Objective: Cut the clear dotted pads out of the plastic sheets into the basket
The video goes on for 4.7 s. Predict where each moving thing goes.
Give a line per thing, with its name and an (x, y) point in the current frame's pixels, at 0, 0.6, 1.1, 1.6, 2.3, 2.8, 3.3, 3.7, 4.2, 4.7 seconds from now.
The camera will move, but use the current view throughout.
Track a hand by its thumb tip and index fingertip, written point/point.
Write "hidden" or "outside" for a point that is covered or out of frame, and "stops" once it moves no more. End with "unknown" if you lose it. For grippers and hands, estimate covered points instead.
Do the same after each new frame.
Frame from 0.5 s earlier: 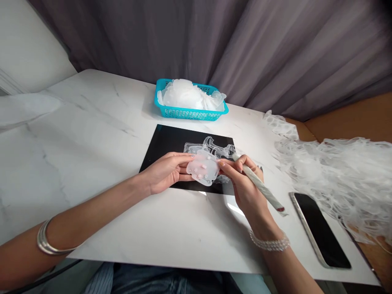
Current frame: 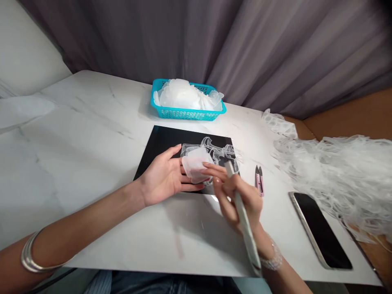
white craft knife: (243, 216) (261, 194) (223, 162) (245, 160) (198, 183) (195, 193) (195, 190) (232, 179) (255, 203) (221, 161)
clear dotted pad: (197, 164) (184, 83) hidden hidden hidden hidden hidden hidden hidden hidden
clear dotted pad: hidden (192, 155) (192, 155) (192, 155) (192, 155) (192, 155) (192, 155) (208, 151) (211, 154) (183, 169)
clear plastic sheet remnant with holes: (216, 153) (216, 153) (212, 163) (206, 160) (206, 155) (204, 158) (206, 153) (197, 160) (203, 163) (207, 169)
left hand: (185, 145)/(206, 160) (186, 100)/(185, 67) (186, 170)/(192, 153) (186, 183)/(182, 162) (181, 188)/(185, 167) (180, 187)/(182, 165) (178, 187)/(181, 169) (176, 185)/(182, 166) (186, 143)/(193, 158) (193, 169)/(193, 174)
right hand: (214, 182)/(228, 201) (241, 161)/(248, 176) (215, 147)/(220, 152) (230, 137)/(219, 138) (182, 167)/(177, 168) (183, 172)/(180, 177) (183, 168)/(179, 165) (203, 159)/(189, 153) (219, 168)/(206, 157) (197, 154)/(217, 161)

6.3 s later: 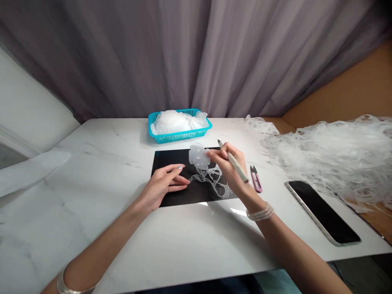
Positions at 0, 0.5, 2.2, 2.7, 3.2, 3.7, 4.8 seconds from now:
white craft knife: (235, 164) (257, 193) hidden hidden (208, 175) (140, 255) (230, 96)
clear plastic sheet remnant with holes: (212, 180) (217, 169) hidden hidden hidden hidden hidden
clear plastic sheet of dotted pads: hidden hidden outside outside hidden hidden (160, 141)
clear plastic sheet of dotted pads: hidden hidden outside outside outside hidden (71, 201)
right hand: (207, 154)/(223, 161) (229, 170)/(241, 181) unknown

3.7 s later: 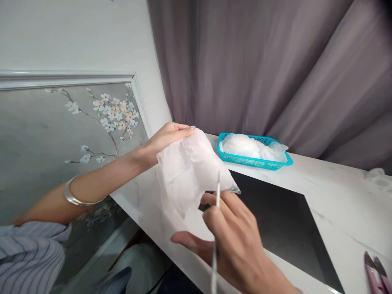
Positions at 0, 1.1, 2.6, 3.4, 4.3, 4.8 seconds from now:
white craft knife: (216, 233) (352, 142) hidden (195, 199) (196, 180) (351, 229)
clear plastic sheet of dotted pads: (193, 171) (262, 160) hidden (246, 213) (253, 209) (247, 215)
clear plastic sheet of dotted pads: (187, 176) (210, 174) hidden (157, 177) (183, 176) (183, 176)
left hand: (199, 130)/(196, 141) (244, 133)/(244, 145) unknown
right hand: (178, 228)/(204, 229) (304, 124)/(334, 129) unknown

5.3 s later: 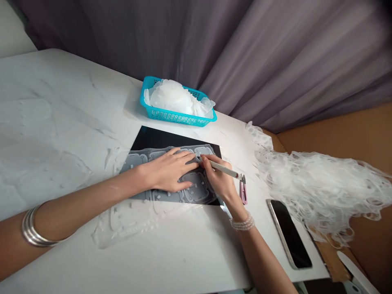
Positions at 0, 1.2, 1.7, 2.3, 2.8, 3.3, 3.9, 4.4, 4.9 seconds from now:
white craft knife: (222, 168) (204, 182) (276, 171) (237, 168) (241, 169) (246, 176) (237, 188) (289, 190) (287, 188)
clear plastic sheet of dotted pads: (160, 181) (156, 183) (173, 182) (188, 191) stops
clear dotted pad: (203, 154) (203, 154) (231, 151) (200, 167) (189, 145) (195, 154) (194, 154) (160, 86) (171, 88)
left hand: (192, 182)/(199, 166) (190, 183)/(198, 164) (199, 167)/(201, 162) (209, 167)/(208, 167) (206, 138)/(197, 142) (204, 145)/(200, 149) (199, 139)/(205, 148) (164, 87)/(164, 74) (174, 96)/(178, 88)
right hand: (204, 157)/(198, 157) (198, 163)/(189, 153) (258, 154)/(251, 147) (221, 153)/(227, 163) (233, 154)/(240, 162) (217, 161)/(231, 166) (217, 159)/(230, 173) (279, 158)/(267, 161) (279, 157)/(258, 154)

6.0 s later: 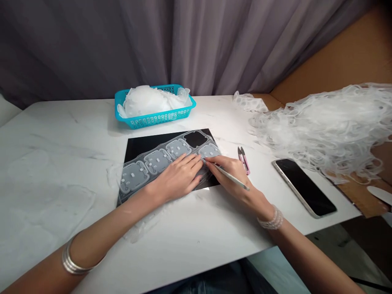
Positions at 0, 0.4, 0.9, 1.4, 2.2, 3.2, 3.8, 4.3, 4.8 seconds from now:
white craft knife: (229, 176) (231, 186) (227, 181) (295, 157) (237, 150) (233, 169) (256, 159) (244, 157) (246, 137)
clear plastic sheet of dotted pads: (167, 167) (164, 169) (161, 168) (160, 172) (161, 171) (165, 172) (165, 172) (179, 168) (173, 167)
clear dotted pad: (209, 153) (209, 153) (209, 153) (238, 139) (197, 169) (193, 149) (157, 59) hidden hidden
left hand: (203, 176)/(209, 166) (202, 177)/(210, 168) (201, 176)/(208, 165) (209, 154)/(210, 158) (205, 159)/(199, 146) (183, 137)/(193, 143) (158, 78)/(162, 55) (181, 168)/(189, 152) (196, 162)/(199, 146)
right hand: (207, 164)/(202, 165) (211, 169)/(207, 173) (209, 162)/(197, 159) (262, 139)/(255, 131) (224, 148)/(232, 151) (206, 152)/(223, 160) (241, 132)/(225, 141) (231, 135)/(218, 141) (238, 119)/(231, 121)

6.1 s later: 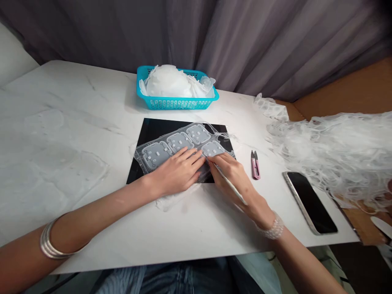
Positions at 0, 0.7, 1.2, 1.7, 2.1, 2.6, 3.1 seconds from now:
white craft knife: (230, 184) (319, 157) (303, 166) (244, 145) (248, 143) (257, 149) (250, 157)
clear dotted pad: (213, 149) (261, 140) (212, 159) (218, 156) (214, 151) (214, 147) (213, 146)
left hand: (201, 171)/(206, 159) (199, 173)/(207, 160) (222, 154)/(222, 155) (218, 155)/(213, 163) (217, 144)/(219, 145) (219, 151)/(218, 151) (223, 150)/(216, 152)
right hand: (212, 162)/(207, 166) (283, 138)/(284, 130) (311, 138)/(242, 144) (227, 142)/(239, 144) (226, 136)/(240, 141) (228, 147)/(244, 145) (226, 148)/(241, 148)

